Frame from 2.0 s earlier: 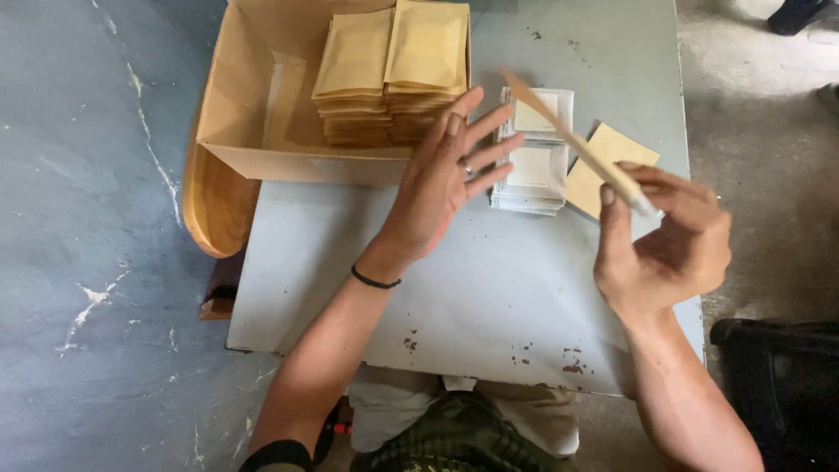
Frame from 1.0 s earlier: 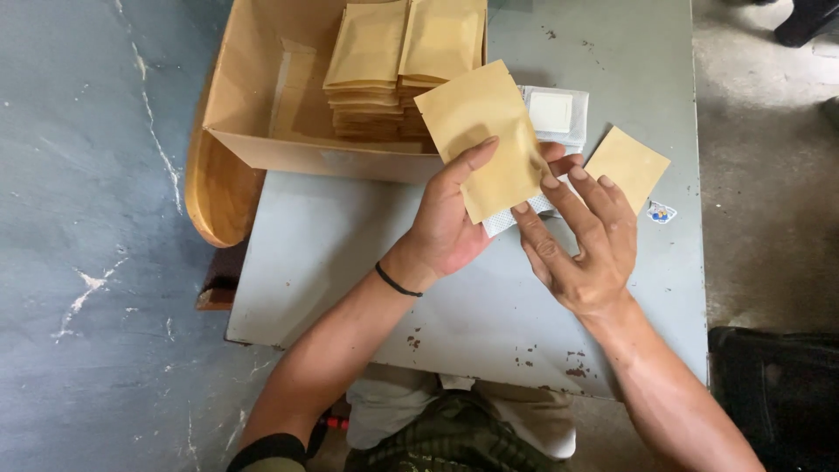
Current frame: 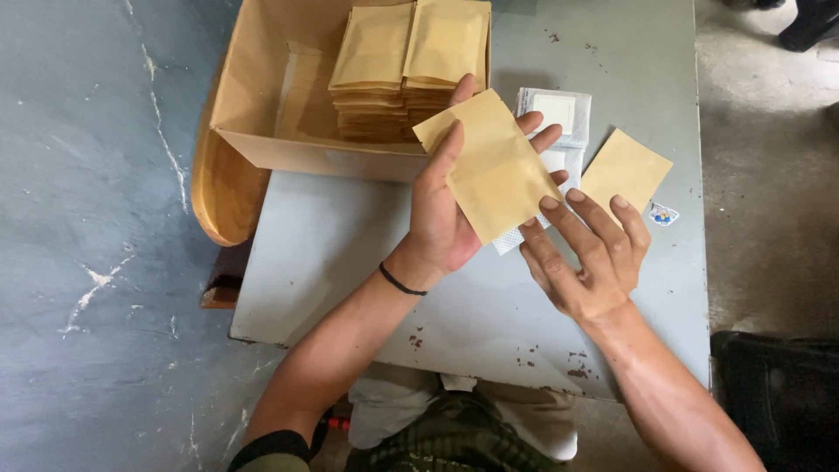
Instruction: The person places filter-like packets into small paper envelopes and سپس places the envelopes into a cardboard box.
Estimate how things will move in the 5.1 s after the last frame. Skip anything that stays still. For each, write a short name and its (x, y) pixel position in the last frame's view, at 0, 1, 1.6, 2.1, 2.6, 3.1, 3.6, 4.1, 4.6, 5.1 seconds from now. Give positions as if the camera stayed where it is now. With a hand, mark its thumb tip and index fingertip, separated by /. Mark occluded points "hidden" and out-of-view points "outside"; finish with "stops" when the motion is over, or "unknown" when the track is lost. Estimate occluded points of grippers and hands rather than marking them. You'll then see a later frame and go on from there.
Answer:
tan paper envelope: (488, 167) (497, 174) (500, 171) (556, 165) (565, 172) (555, 165) (551, 144) (550, 138) (544, 128) (558, 146)
left hand: (459, 124)/(476, 77) (480, 134)/(494, 83) (498, 141)/(509, 84) (557, 181)/(554, 160) (546, 180)/(543, 175) (551, 178)/(542, 180) (536, 198)/(533, 182) (539, 202)/(534, 180) (536, 192)/(533, 176) (530, 206)/(526, 204)
right hand: (527, 227)/(528, 224) (514, 246)/(531, 229) (509, 249)/(527, 240) (543, 187)/(546, 195) (567, 183)/(571, 186) (577, 184)/(578, 193) (572, 182)/(575, 193) (551, 193)/(559, 199) (570, 189)/(570, 204) (535, 200)/(543, 200)

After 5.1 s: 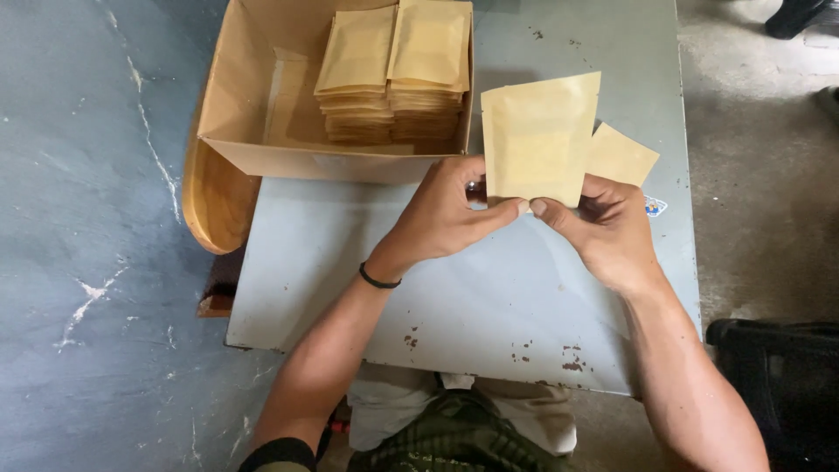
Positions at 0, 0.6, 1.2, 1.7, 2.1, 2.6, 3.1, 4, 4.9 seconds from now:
tan paper envelope: (537, 142) (533, 133) (527, 139) (523, 131) (521, 127) (526, 131) (538, 147) (531, 136) (521, 116)
left hand: (513, 203)/(509, 200) (503, 197)/(499, 190) (500, 193)/(496, 181) (513, 185)/(511, 166) (512, 182)/(511, 163) (521, 196)/(516, 174) (515, 207)/(508, 188) (507, 203)/(501, 189) (505, 166)/(499, 163)
right hand: (517, 196)/(525, 195) (546, 194)/(552, 198) (549, 193)/(555, 201) (556, 182)/(558, 196) (556, 182)/(557, 194) (560, 188)/(564, 194) (528, 206)/(537, 204) (554, 198)/(560, 206) (552, 178)/(570, 160)

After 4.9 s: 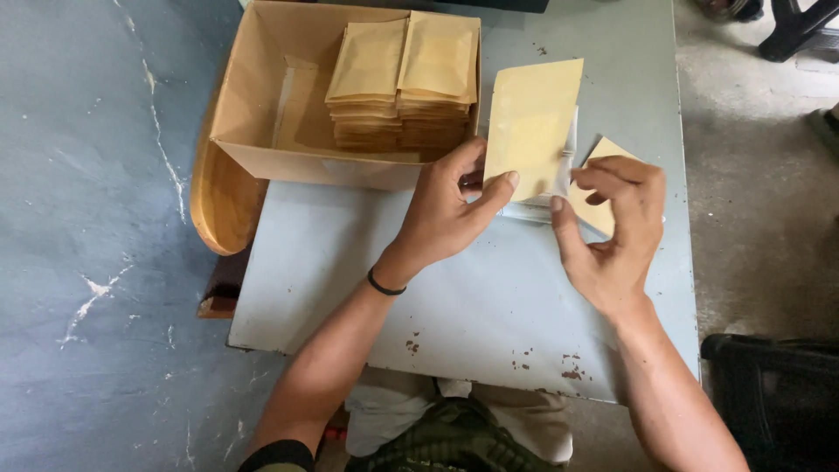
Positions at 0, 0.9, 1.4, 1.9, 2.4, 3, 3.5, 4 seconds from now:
tan paper envelope: (531, 130) (578, 149) (560, 153) (539, 159) (417, 52) (359, 47) (361, 44) (358, 50)
left hand: (514, 177)/(508, 174) (529, 190)/(520, 176) (513, 196)/(503, 187) (496, 187)/(494, 176) (381, 76)/(374, 70) (336, 62)/(322, 52) (363, 58)/(329, 30) (356, 52)/(323, 38)
right hand: (559, 190)/(578, 173) (554, 191)/(556, 197) (536, 207)/(549, 199) (527, 201)/(531, 208) (430, 114)/(446, 144) (366, 89)/(375, 21) (368, 114)/(362, 49) (379, 117)/(371, 51)

